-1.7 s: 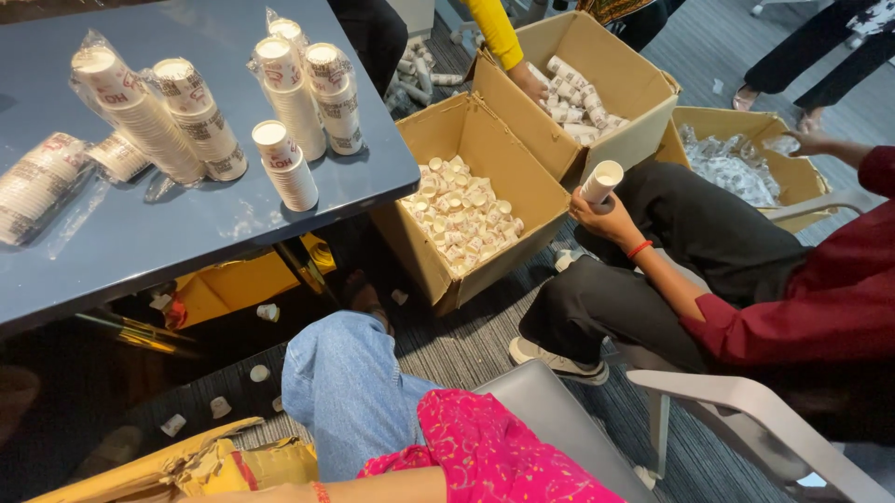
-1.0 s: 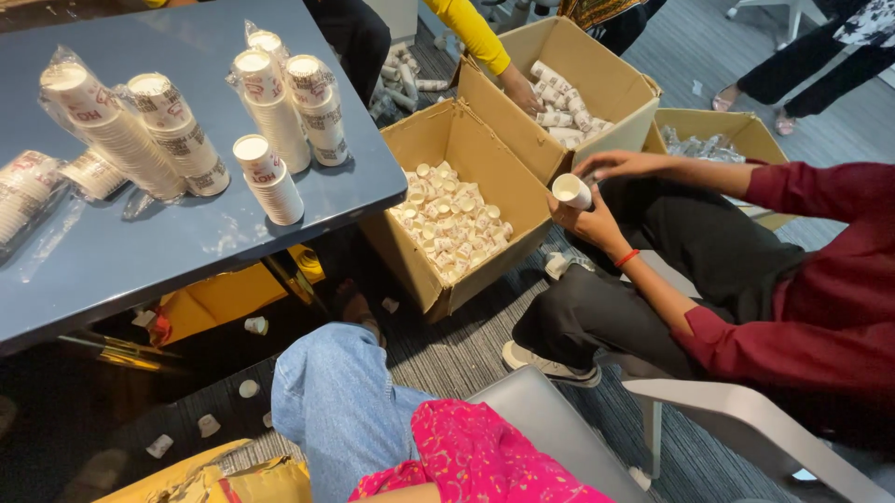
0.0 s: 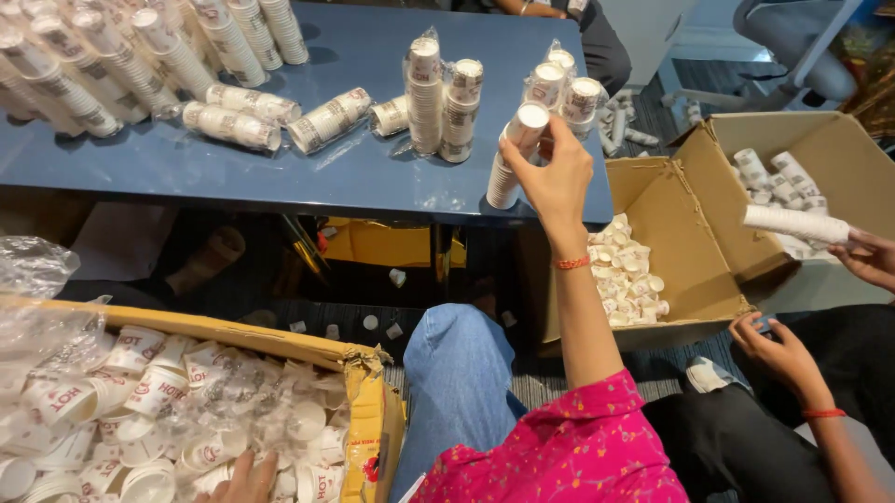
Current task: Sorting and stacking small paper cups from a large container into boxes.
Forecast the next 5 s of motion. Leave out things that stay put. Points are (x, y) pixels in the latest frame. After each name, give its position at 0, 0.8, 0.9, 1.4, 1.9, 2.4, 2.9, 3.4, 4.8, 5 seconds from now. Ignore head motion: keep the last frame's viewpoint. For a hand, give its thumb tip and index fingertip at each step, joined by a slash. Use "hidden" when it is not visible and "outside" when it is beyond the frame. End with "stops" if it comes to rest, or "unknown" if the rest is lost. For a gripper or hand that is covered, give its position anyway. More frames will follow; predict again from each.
short stack of paper cups: (526, 130) (492, 137) (492, 137) (492, 137) (492, 137) hidden hidden hidden hidden hidden
white paper cup with red print: hidden (231, 459) (239, 433) (355, 323) (559, 130) (498, 136) (454, 167) (454, 167) hidden hidden
white paper cup with red print: hidden hidden hidden hidden hidden hidden (204, 465) (261, 453) (512, 128) (512, 128)
left hand: (274, 492)/(274, 455) (255, 463)/(230, 429) (248, 445)/(232, 413) (238, 500)/(234, 447) outside outside/(219, 498) (225, 492)/(203, 489) (212, 482)/(261, 451) (267, 473)/(262, 444) (269, 483)/(263, 453)
right hand: (682, 263)/(670, 249) (444, 291)/(470, 265) (392, 338)/(409, 302) (387, 321)/(418, 274) (555, 130)/(601, 103) (495, 159)/(535, 117) (390, 296)/(407, 255) (273, 501)/(260, 448) (435, 288)/(445, 255) (445, 324)/(456, 294)

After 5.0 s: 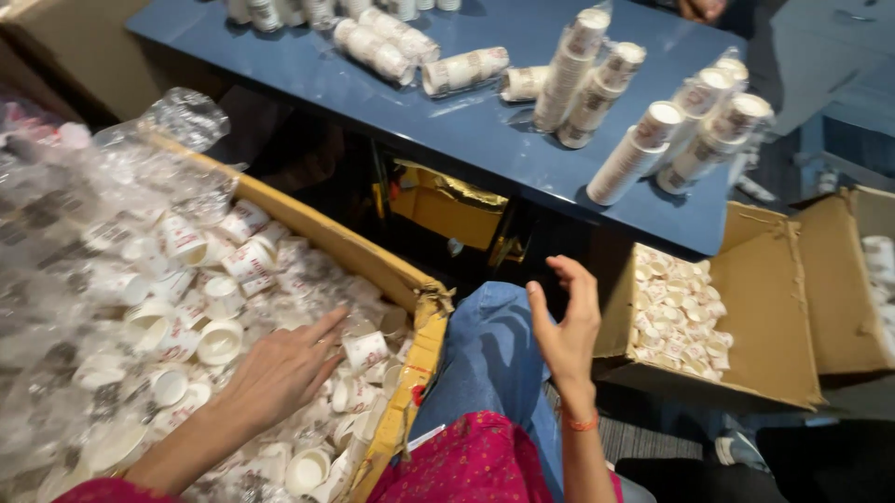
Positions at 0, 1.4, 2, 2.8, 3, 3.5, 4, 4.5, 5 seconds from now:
tall stack of paper cups: (632, 155) (632, 155) (632, 155) (632, 155) (632, 155) (632, 155) (628, 177) (557, 266) (546, 315)
clear plastic sleeve: hidden hidden (528, 351) (643, 354) (621, 293) (679, 78) (635, 166) (560, 266) (549, 315)
left hand: (335, 362)/(335, 336) (399, 449)/(406, 415) (553, 372)/(561, 360) (559, 322)/(568, 324) (595, 297)/(595, 294) (622, 117)/(621, 117) (589, 210)/(591, 197) (520, 301)/(518, 293) (533, 371)/(531, 337)
right hand: (534, 283)/(554, 259) (534, 368)/(542, 349) (583, 360)/(553, 350) (625, 334)/(603, 325) (638, 307)/(648, 281) (681, 135)/(686, 132) (632, 225)/(649, 201) (572, 325)/(586, 299) (545, 362)/(550, 357)

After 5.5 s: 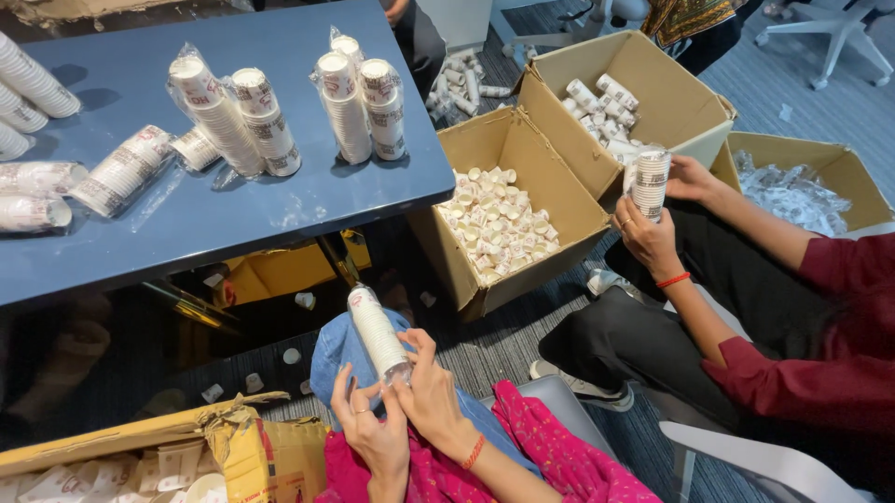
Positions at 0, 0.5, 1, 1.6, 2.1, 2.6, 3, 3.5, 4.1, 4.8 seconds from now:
tall stack of paper cups: (379, 333) (375, 337) (392, 338) (366, 384) (357, 388) (363, 391) (379, 379) (385, 374) (369, 405) (415, 391)
clear plastic sleeve: (379, 333) (375, 337) (393, 337) (367, 383) (357, 387) (364, 390) (376, 377) (382, 372) (369, 404) (415, 390)
left hand: (388, 385)/(378, 382) (394, 382)/(387, 380) (422, 394)/(416, 397) (407, 395)/(391, 364) (394, 400)/(384, 372) (405, 405)/(396, 376) (422, 414)/(419, 383) (432, 416)/(424, 381) (408, 411)/(362, 393) (410, 418)/(385, 381)
right hand: (398, 373)/(410, 328) (403, 376)/(396, 334) (421, 371)/(414, 329) (408, 396)/(387, 376) (417, 407)/(411, 390) (413, 402)/(412, 391) (428, 406)/(416, 382) (439, 396)/(427, 381) (408, 422)/(398, 404) (412, 419)/(407, 371)

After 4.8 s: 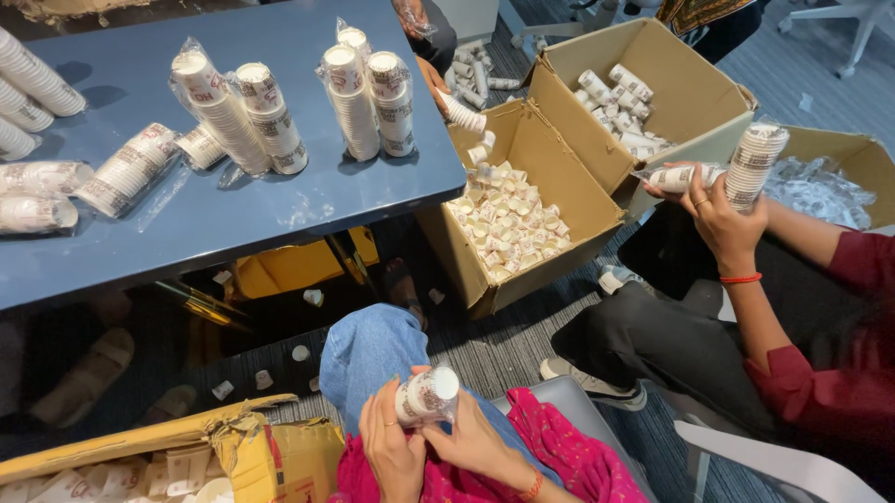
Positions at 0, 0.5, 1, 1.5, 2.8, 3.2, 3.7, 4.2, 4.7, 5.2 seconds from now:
tall stack of paper cups: (425, 397) (475, 260) (381, 125) (376, 111) (286, 158) stops
clear plastic sleeve: (425, 397) (475, 260) (381, 125) (376, 111) (286, 158) stops
left hand: (420, 420)/(395, 383) (422, 404)/(362, 383) (412, 401)/(393, 387) (416, 399)/(403, 390) outside outside outside outside outside outside
right hand: (422, 423)/(417, 373) (460, 272)/(453, 260) (391, 172)/(416, 147) (360, 167)/(385, 95) (281, 228)/(307, 164) outside outside outside outside outside

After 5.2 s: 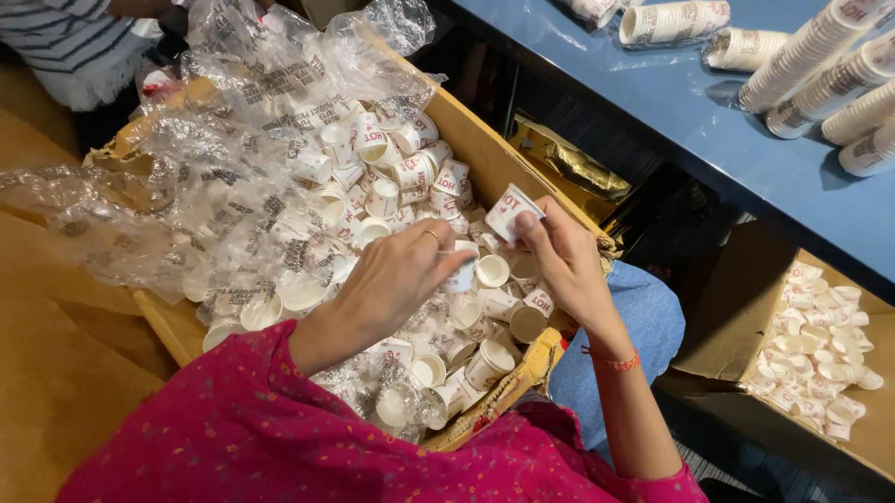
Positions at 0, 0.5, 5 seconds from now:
few nested paper cups: (513, 214) (469, 247) (504, 278)
white paper cup with red print: (459, 267) (459, 247) hidden
left hand: (455, 246)/(440, 247) (477, 266)/(453, 180) (398, 271)/(406, 250)
right hand: (524, 215)/(514, 226) (476, 282)/(477, 265) (497, 309)/(504, 279)

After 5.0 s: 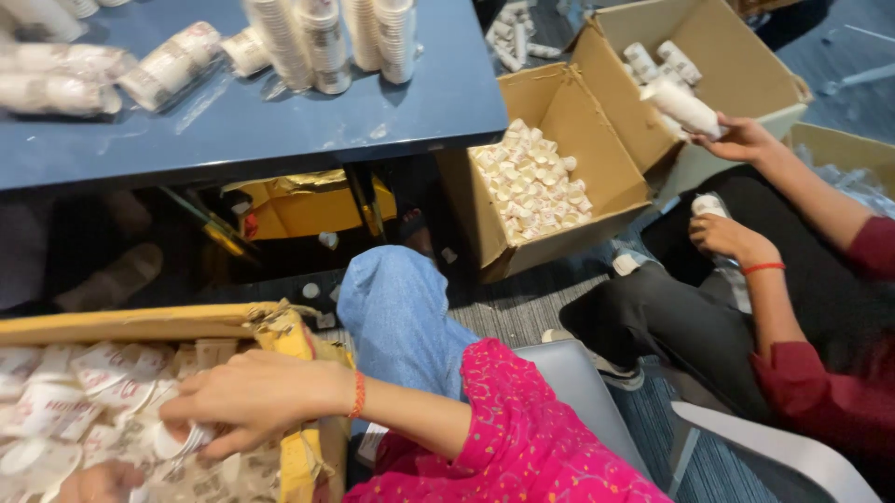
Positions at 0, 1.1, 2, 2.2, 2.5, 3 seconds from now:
few nested paper cups: (182, 435) (169, 449) (141, 449) (144, 444) (147, 438) (145, 427)
white paper cup with red print: hidden hidden hidden (92, 478) (39, 474) (32, 467)
left hand: (142, 495)/(123, 474) (152, 473)/(135, 415) outside outside (44, 502)/(28, 492) (55, 486)/(27, 491)
right hand: (204, 466)/(186, 432) (194, 474)/(144, 425) (150, 490)/(185, 432) (152, 484)/(186, 428) (154, 479)/(188, 425) (149, 468)/(179, 418)

